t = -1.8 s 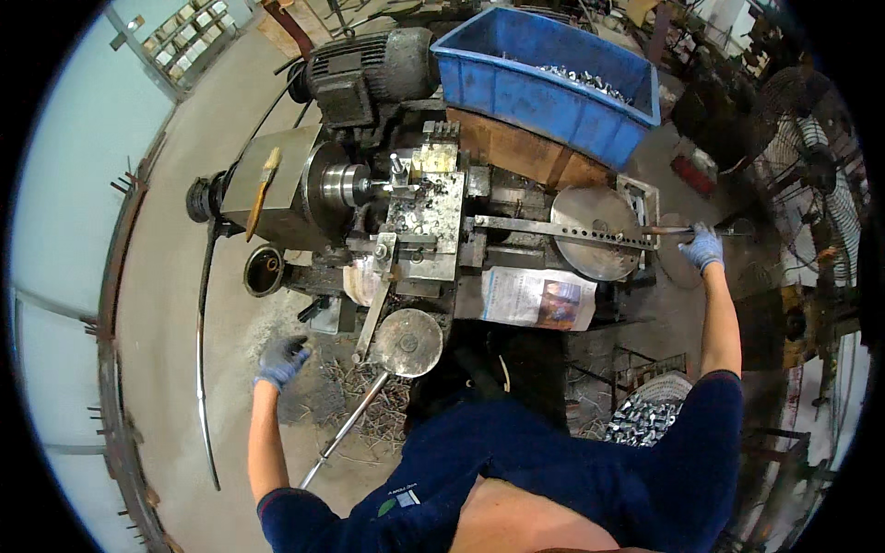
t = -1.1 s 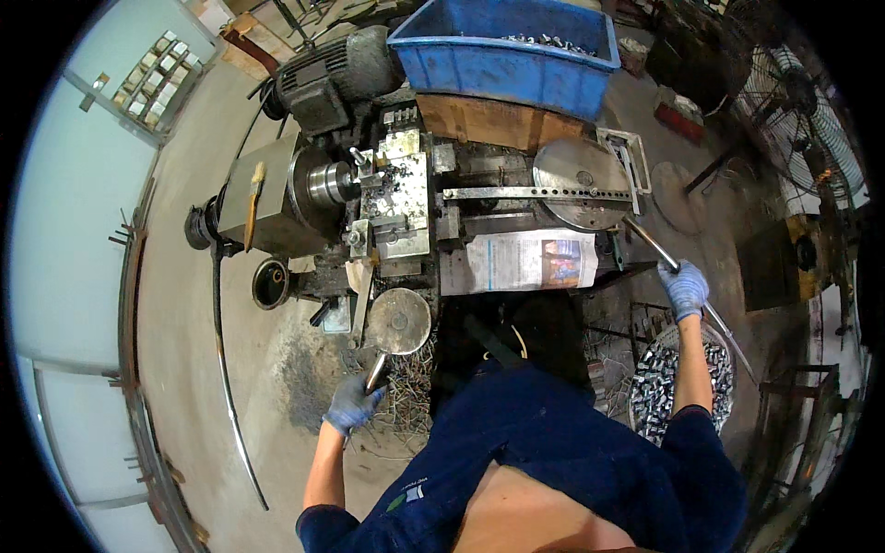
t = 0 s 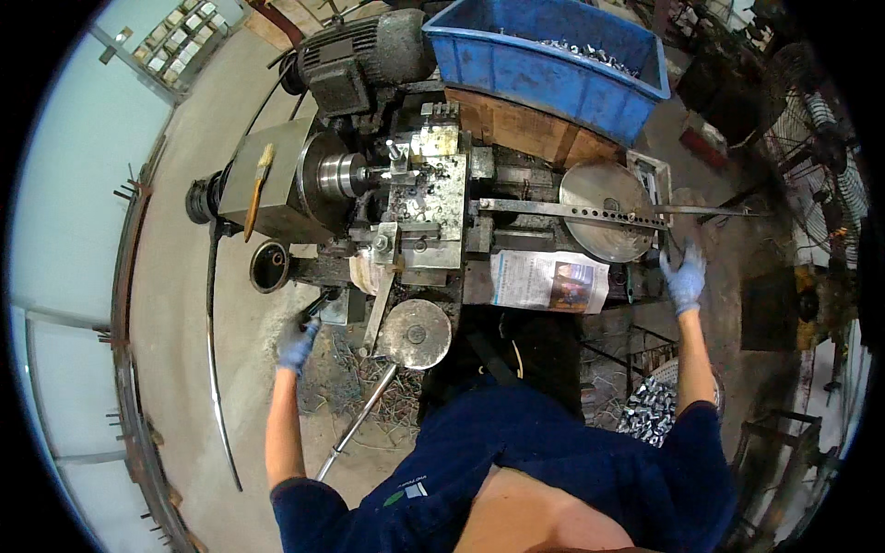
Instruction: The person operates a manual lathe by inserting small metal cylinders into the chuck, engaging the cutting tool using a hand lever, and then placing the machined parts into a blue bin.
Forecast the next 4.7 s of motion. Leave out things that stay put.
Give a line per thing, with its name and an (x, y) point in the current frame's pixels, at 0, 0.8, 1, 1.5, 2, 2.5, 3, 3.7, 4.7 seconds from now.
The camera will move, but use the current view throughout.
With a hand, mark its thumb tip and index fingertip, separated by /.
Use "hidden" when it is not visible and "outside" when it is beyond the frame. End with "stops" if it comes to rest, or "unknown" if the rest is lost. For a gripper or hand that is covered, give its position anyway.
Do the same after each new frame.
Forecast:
long curved chuck clamping lever: (212, 346) (212, 346) (212, 346) (229, 332) (225, 313) (229, 300) (219, 290) (227, 329) (239, 351)
small metal cylinder: hidden hidden hidden hidden hidden hidden hidden (721, 365) (396, 156)
left hand: (318, 320)/(311, 311) (326, 310)/(321, 306) (260, 296)/(256, 287) (255, 352)/(242, 356) (247, 342)/(248, 339) (245, 331)/(248, 330) (240, 318)/(240, 318) (241, 339)/(246, 335) (263, 388)/(253, 384)
right hand: (663, 256)/(690, 241) (568, 185)/(582, 168) (406, 195)/(415, 163) (370, 207)/(377, 181) (549, 62)/(565, 37) (728, 292)/(731, 301) (676, 380)/(687, 384) (733, 367)/(727, 363) (360, 214)/(383, 175)

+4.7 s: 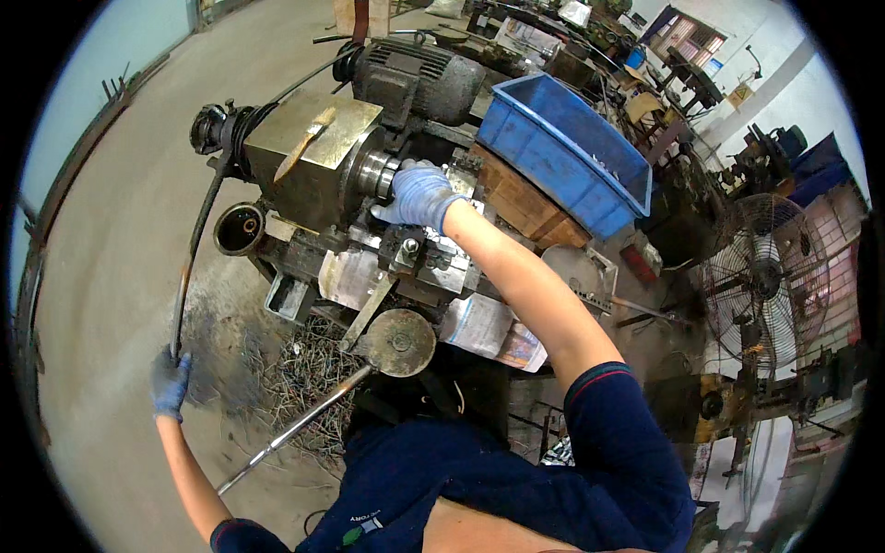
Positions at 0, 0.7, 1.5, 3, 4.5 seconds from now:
long curved chuck clamping lever: (180, 304) (171, 292) (157, 286) stops
steel carriage feed lever on large disc: (643, 310) (643, 310) (643, 310) (613, 394) (643, 298)
chrome cross-slide lever on small disc: (295, 429) (295, 429) (295, 429) (316, 399) (306, 415)
short black switch handle: hidden hidden (273, 294) (298, 288) (281, 286)
left hand: (186, 357)/(174, 348) (160, 338)/(155, 332) (271, 303)/(266, 293) (331, 398)/(327, 382) (277, 299)/(268, 297)
right hand: (374, 215)/(404, 190) (366, 164)/(388, 173) (545, 212)/(558, 214) (600, 378)/(610, 386) (593, 344)/(600, 344)

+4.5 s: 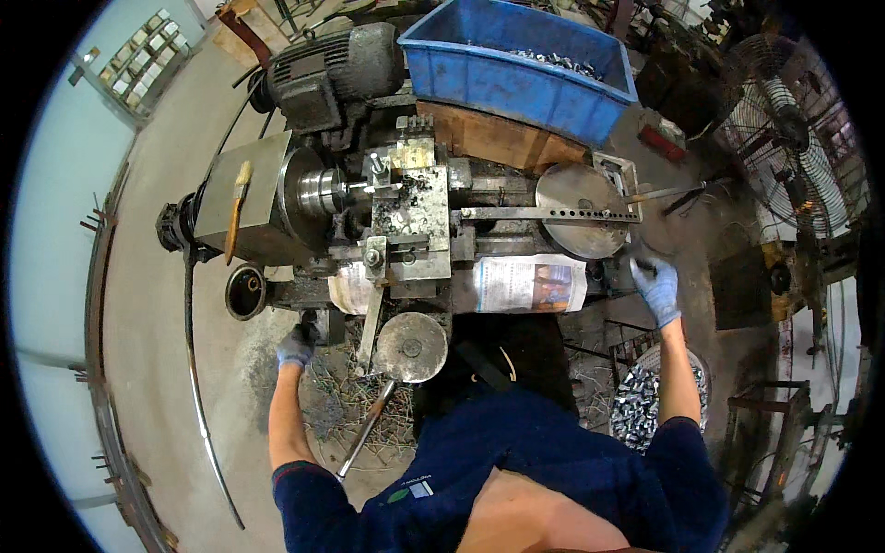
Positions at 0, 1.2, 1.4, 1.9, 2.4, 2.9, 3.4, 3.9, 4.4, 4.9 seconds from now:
long curved chuck clamping lever: (192, 373) (210, 371) (207, 366) (205, 363) (203, 361) (202, 359) (211, 368) (219, 382) (218, 379) (186, 367)
small metal cylinder: hidden hidden hidden hidden hidden (669, 332) (440, 205) (355, 181) (349, 183) (370, 185)
left hand: (311, 335)/(304, 335) (236, 402)/(232, 402) (230, 393)/(229, 390) unknown
right hand: (629, 259)/(637, 255) (343, 201)/(382, 173) (467, 91)/(500, 79) (694, 264)/(698, 267) (654, 356)/(663, 356) (673, 336)/(680, 346) (441, 255)/(437, 223) (339, 237)/(351, 186) (300, 201)/(339, 183) (290, 191)/(324, 181)

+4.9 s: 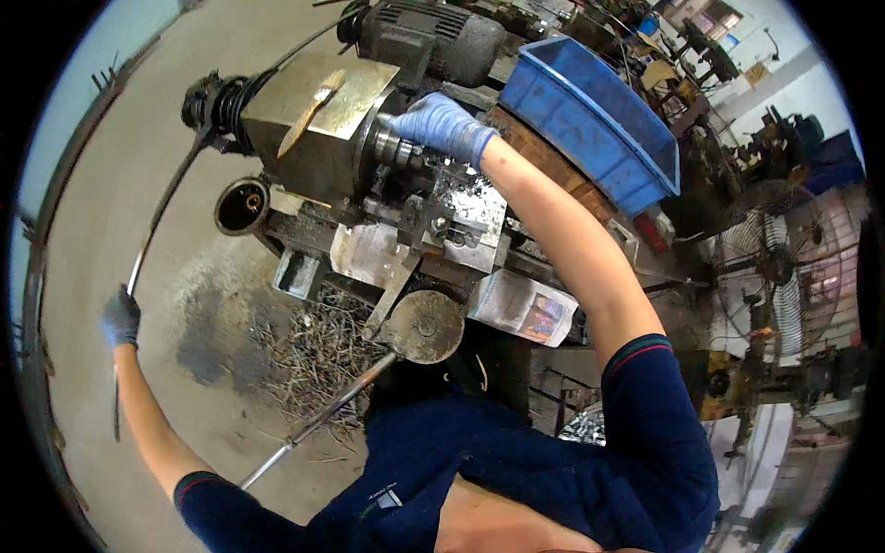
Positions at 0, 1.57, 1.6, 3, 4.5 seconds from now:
long curved chuck clamping lever: (140, 260) (163, 288) (163, 288) (163, 288) (183, 274)
steel carriage feed lever on large disc: (666, 286) (645, 347) (642, 353) (661, 278) (661, 278)
chrome cross-slide lever on small disc: (318, 420) (324, 397) (326, 396) (334, 407) (334, 407)
short black switch handle: hidden (297, 274) (297, 274) (269, 271) hidden
small metal cylinder: (422, 158) (394, 154) (394, 154) (394, 154) (384, 144)
left hand: (124, 302)/(121, 295) (338, 395)/(330, 384) (339, 393)/(331, 383) (275, 292)/(264, 275) (193, 307)/(177, 313)
right hand: (373, 122)/(399, 131) (630, 325)/(642, 330) (627, 331)/(638, 337) (608, 311)/(627, 306) (388, 180)/(394, 157)

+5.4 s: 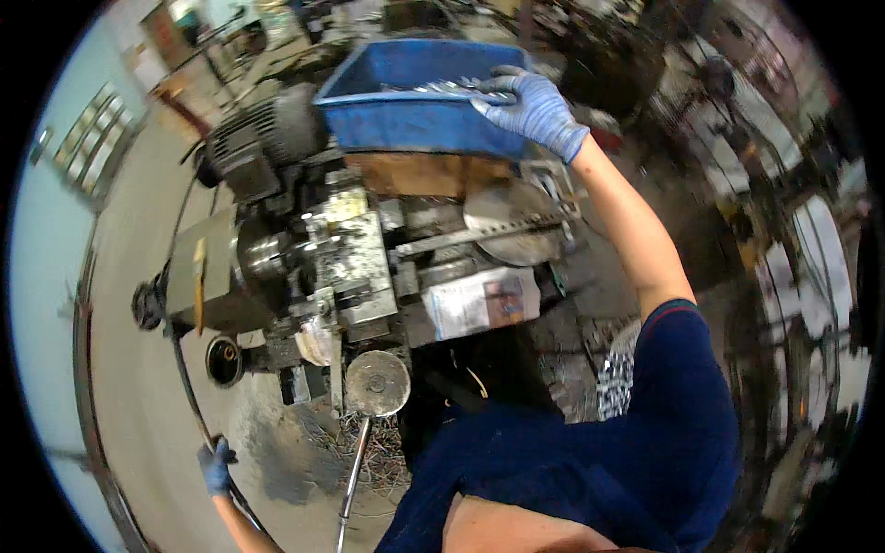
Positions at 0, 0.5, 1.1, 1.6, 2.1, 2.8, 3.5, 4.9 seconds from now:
long curved chuck clamping lever: (198, 412) (180, 370) (185, 396) (184, 404) (196, 405) (196, 457) stops
small metal cylinder: hidden hidden hidden (630, 336) (601, 284) (359, 318) (291, 250) (299, 252)
left hand: (222, 441)/(221, 437) (209, 421)/(214, 419) (206, 424)/(210, 421) (205, 431)/(210, 426) (218, 420)/(203, 410) (370, 323)/(365, 332) (208, 462)/(200, 457) (291, 389)/(286, 388)
right hand: (479, 106)/(487, 87) (665, 298)/(672, 306) (619, 352)/(630, 344) (617, 354)/(632, 352) (591, 313)/(597, 297) (390, 381)/(369, 345) (296, 286)/(307, 253) (479, 227)/(486, 208)

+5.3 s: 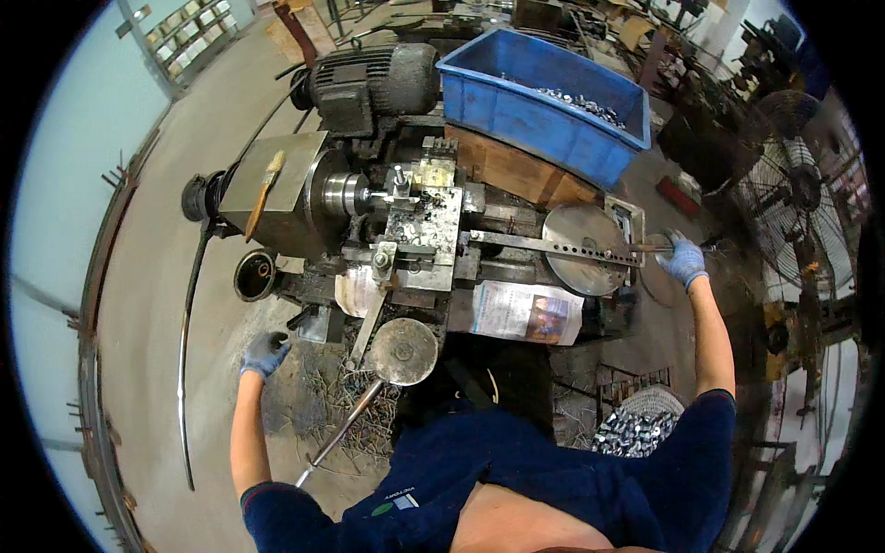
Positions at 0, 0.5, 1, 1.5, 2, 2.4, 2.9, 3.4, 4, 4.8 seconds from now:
long curved chuck clamping lever: (182, 346) (182, 346) (182, 346) (182, 346) (182, 346) (182, 346) (182, 346) (210, 346) (216, 312) (226, 304)
steel carriage feed lever on large disc: (680, 250) (685, 305) (667, 355) (685, 262) (681, 247) stops
left hand: (288, 346)/(284, 338) (364, 417)/(349, 412) (362, 411)/(357, 401) (364, 415)/(358, 406) (302, 326)/(289, 316) (319, 322)/(310, 321) (232, 326)/(229, 318) (230, 371)/(221, 373) (223, 343)/(224, 347) (216, 321)/(219, 330)
right hand: (659, 257)/(671, 236) (664, 298)/(679, 295) (648, 339)/(660, 344) (668, 259)/(684, 250) (625, 305)/(642, 299) (629, 320)/(637, 319) (431, 219)/(439, 189) (367, 232)/(373, 203) (582, 132)/(600, 109) (632, 413)/(644, 418)

